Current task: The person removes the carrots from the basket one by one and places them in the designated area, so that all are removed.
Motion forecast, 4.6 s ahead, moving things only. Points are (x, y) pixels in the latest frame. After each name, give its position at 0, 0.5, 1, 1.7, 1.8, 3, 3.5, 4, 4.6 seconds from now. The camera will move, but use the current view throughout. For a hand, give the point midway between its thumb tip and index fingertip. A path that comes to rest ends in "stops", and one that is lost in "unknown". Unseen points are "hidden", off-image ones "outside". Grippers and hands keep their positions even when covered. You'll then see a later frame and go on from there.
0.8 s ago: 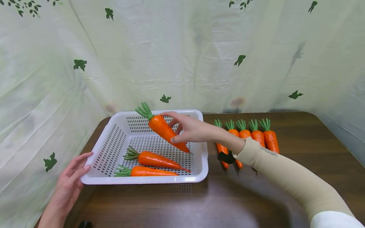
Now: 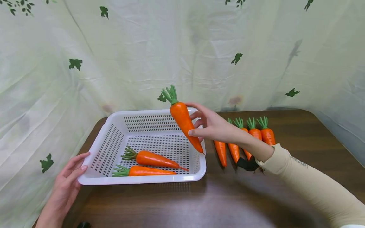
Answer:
orange carrot with bright green top: (185, 122) (203, 126) (220, 133) (245, 136) (249, 136) (281, 136) (288, 140) (284, 141) (280, 133)
right hand: (180, 118) (199, 122) (216, 130) (240, 132) (245, 133) (278, 135) (283, 137) (280, 140) (282, 136)

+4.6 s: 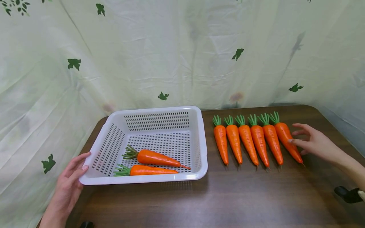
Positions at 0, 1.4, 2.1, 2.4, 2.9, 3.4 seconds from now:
right hand: (284, 133) (243, 135) (211, 139) (195, 140) (171, 141) unknown

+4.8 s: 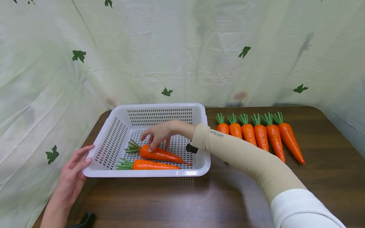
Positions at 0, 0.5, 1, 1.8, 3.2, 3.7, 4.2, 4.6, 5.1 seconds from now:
orange carrot with dark green top and long thin root: (159, 154) (158, 154) (159, 153) (149, 142) (158, 114) (171, 108) (186, 110) (200, 116) (211, 121)
right hand: (140, 146) (141, 151) (141, 151) (133, 138) (148, 102) (165, 93) (182, 95) (195, 100) (207, 105)

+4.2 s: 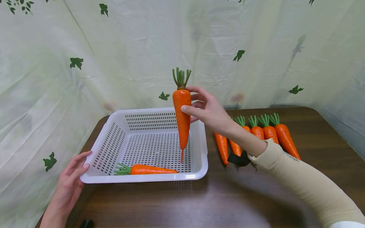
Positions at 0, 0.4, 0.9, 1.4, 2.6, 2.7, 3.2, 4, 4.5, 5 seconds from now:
orange carrot with dark green top and long thin root: (182, 114) (197, 119) (209, 124) (221, 131) (257, 136) (261, 137) (278, 135) (298, 136) (306, 138) (303, 138)
right hand: (178, 99) (191, 104) (203, 108) (214, 115) (246, 122) (250, 122) (267, 121) (286, 123) (294, 126) (293, 128)

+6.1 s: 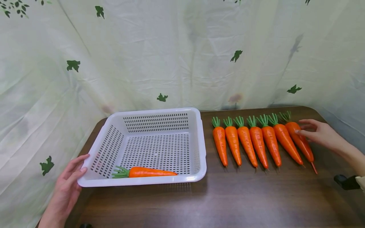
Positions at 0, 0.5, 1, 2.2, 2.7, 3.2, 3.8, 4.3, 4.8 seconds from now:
orange carrot with dark green top and long thin root: (299, 138) (298, 138) (288, 132) stops
right hand: (291, 127) (289, 128) (285, 120) (239, 128) (218, 131) (194, 133) (162, 141) (142, 145) (131, 156)

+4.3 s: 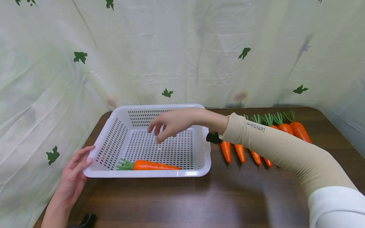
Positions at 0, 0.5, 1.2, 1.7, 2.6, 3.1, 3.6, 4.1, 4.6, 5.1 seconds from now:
orange carrot with bright green top: (150, 166) (150, 166) (150, 166) (151, 166) (149, 152) (147, 135) (160, 126) (178, 126) (195, 129) (214, 132)
right hand: (147, 139) (136, 150) (138, 166) (139, 166) (136, 149) (135, 129) (149, 117) (168, 117) (186, 119) (205, 121)

